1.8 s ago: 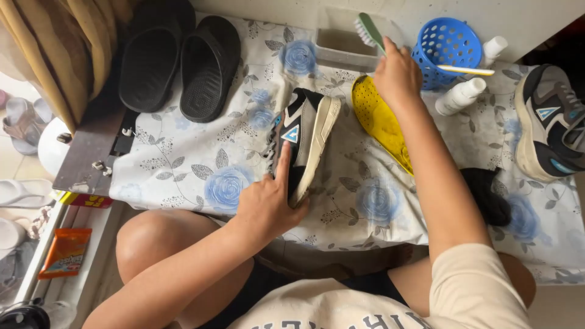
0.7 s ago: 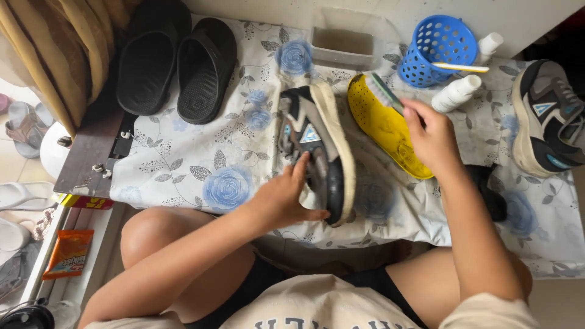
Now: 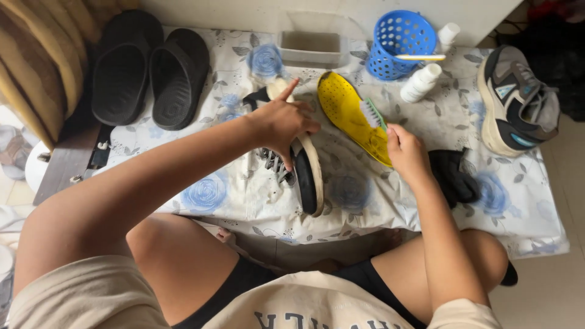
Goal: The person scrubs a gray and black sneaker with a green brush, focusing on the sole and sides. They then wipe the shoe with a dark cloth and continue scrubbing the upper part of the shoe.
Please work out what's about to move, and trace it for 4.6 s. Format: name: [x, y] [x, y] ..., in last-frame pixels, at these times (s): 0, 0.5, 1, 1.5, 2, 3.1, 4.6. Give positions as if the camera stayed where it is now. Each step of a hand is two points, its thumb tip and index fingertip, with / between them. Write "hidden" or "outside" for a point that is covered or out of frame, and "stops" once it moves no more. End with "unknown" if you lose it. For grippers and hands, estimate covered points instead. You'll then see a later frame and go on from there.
gray and black sneaker: [292, 151] [296, 174] [294, 173] [293, 180] [298, 179] [301, 177] [296, 172]
green scrub brush: [380, 123] [382, 119] [373, 147] [327, 156] [375, 143] [376, 141] [383, 125]
left hand: [293, 174]/[312, 135] [319, 178]/[298, 142] [307, 181]/[285, 152] [312, 181]/[286, 160] [314, 187]/[290, 164] [315, 186]/[293, 162] [298, 173]/[313, 147]
right hand: [389, 130]/[385, 126] [392, 128]/[389, 120] [380, 141]/[381, 149] [323, 147]/[347, 158] [365, 133]/[388, 148] [370, 134]/[392, 150] [387, 116]/[402, 142]

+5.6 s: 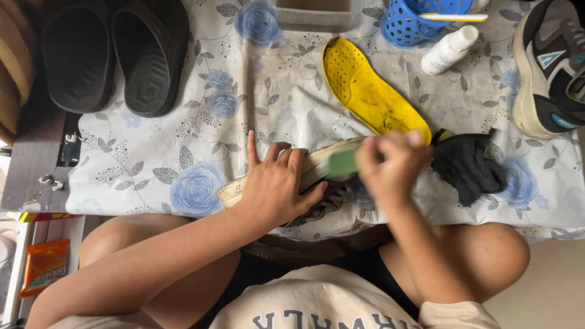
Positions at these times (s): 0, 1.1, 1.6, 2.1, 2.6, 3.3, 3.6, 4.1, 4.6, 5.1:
gray and black sneaker: [302, 181] [304, 185] [306, 188] [306, 186] [311, 186] [311, 182] [309, 182] [306, 183] [312, 183] [315, 180]
green scrub brush: [355, 161] [367, 135] [353, 143] [392, 132] [371, 138] [394, 137] [396, 138] [359, 148] [349, 154] [401, 135]
right hand: [369, 138]/[374, 160] [396, 118]/[387, 138] [376, 122]/[373, 145] [411, 121]/[408, 142] [403, 122]/[395, 145] [418, 122]/[413, 144] [423, 122]/[419, 144] [391, 123]/[382, 151] [381, 128]/[376, 155] [426, 116]/[425, 144]

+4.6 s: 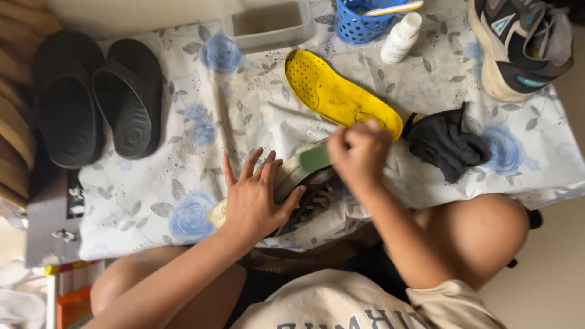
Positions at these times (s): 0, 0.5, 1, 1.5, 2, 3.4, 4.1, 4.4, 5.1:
gray and black sneaker: [285, 192] [288, 189] [275, 193] [270, 190] [274, 195] [274, 200] [278, 190] [279, 156] [252, 170]
green scrub brush: [325, 156] [373, 128] [388, 109] [388, 109] [388, 109] [388, 109] [388, 109] [388, 109] [393, 101]
dark cloth with olive patch: [446, 143] [446, 143] [440, 129] [205, 218] [351, 112] [243, 198] [376, 145] [458, 148] [458, 149]
left hand: [302, 188]/[278, 163] [300, 189]/[277, 163] [254, 241]/[192, 168] [255, 246]/[216, 206] [251, 244]/[195, 200] [279, 243]/[226, 198] [243, 216]/[232, 179] [226, 167]/[227, 180] [230, 178]/[207, 155]
right hand: [343, 127]/[345, 153] [386, 107]/[393, 133] [429, 140]/[448, 121] [218, 228]/[204, 212] [356, 126]/[371, 113] [271, 199]/[237, 192] [386, 139]/[388, 127] [473, 137]/[479, 127] [391, 113]/[394, 99]

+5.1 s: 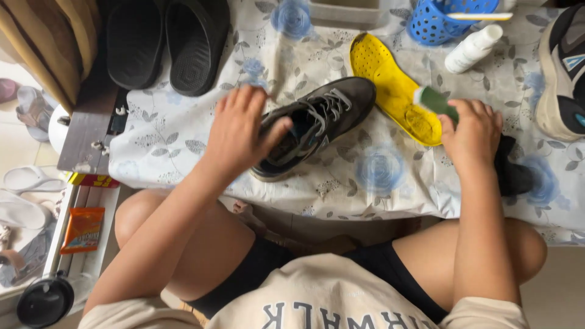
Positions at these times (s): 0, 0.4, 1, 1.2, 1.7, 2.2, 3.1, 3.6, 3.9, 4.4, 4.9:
gray and black sneaker: [311, 126] [310, 112] [300, 99] [295, 92] [310, 94] [316, 120] [279, 121] [289, 127] [292, 133] [287, 136] [283, 136]
green scrub brush: [445, 107] outside [385, 0] [388, 4] [384, 60] [413, 126] [375, 141] [358, 149] [361, 133] [350, 158] [357, 131]
left hand: [292, 126]/[273, 101] [305, 164]/[288, 142] [283, 120]/[273, 114] [279, 105]/[264, 109] [300, 103]/[287, 76] [330, 111]/[303, 94] [354, 114]/[349, 85] [354, 132]/[360, 107] stops
right hand: [442, 117]/[449, 104] outside/[390, 2] unknown

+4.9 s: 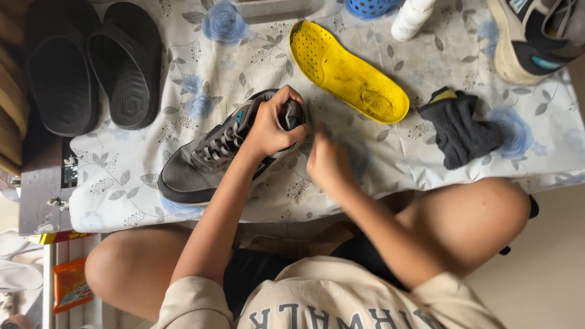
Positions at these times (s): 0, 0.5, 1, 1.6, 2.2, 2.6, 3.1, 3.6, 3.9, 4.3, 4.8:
gray and black sneaker: [230, 149] [231, 142] [230, 144] [235, 145] [238, 143] [244, 133] [223, 182] [237, 185] [244, 177] [243, 171] [249, 170]
green scrub brush: [313, 123] [305, 99] [312, 139] [313, 131] [313, 136] [335, 162] [303, 131] [338, 167] [348, 173] [329, 148] [344, 165]
left hand: [306, 127]/[305, 104] [306, 123]/[305, 100] [305, 123]/[304, 101] [302, 115]/[285, 87] [305, 116]/[284, 89] [288, 139]/[260, 95] [294, 189]/[270, 151] [308, 212]/[295, 173] [314, 201]/[298, 162] [309, 185]/[294, 151] [314, 187]/[299, 154]
right hand: [315, 151]/[312, 123] [315, 138]/[309, 110] [316, 173]/[315, 134] [316, 168]/[316, 136] [314, 173]/[311, 137] [352, 179]/[336, 147] [321, 174]/[308, 134] [363, 191]/[334, 161] [376, 197]/[348, 164] [350, 186]/[334, 150] [368, 191]/[341, 157]

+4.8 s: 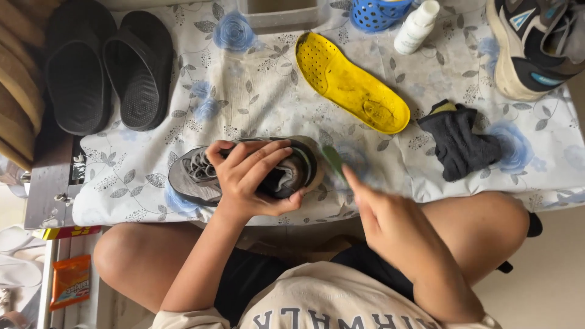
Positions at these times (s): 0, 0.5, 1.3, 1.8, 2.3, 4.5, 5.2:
gray and black sneaker: [245, 172] [252, 177] [251, 179] [251, 177] [249, 175] [208, 93] [210, 102]
green scrub brush: [340, 170] [323, 145] [347, 165] [328, 151] [344, 182] hidden [311, 75]
left hand: [308, 190]/[294, 158] [315, 200]/[306, 168] [312, 202]/[306, 171] [313, 196]/[306, 163] [310, 192]/[301, 161] [209, 145]/[191, 151] [206, 151]/[195, 162]
right hand: [363, 197]/[338, 162] [352, 170]/[329, 148] [368, 180]/[342, 161] [355, 183]/[337, 153] [368, 203]/[344, 168] unknown

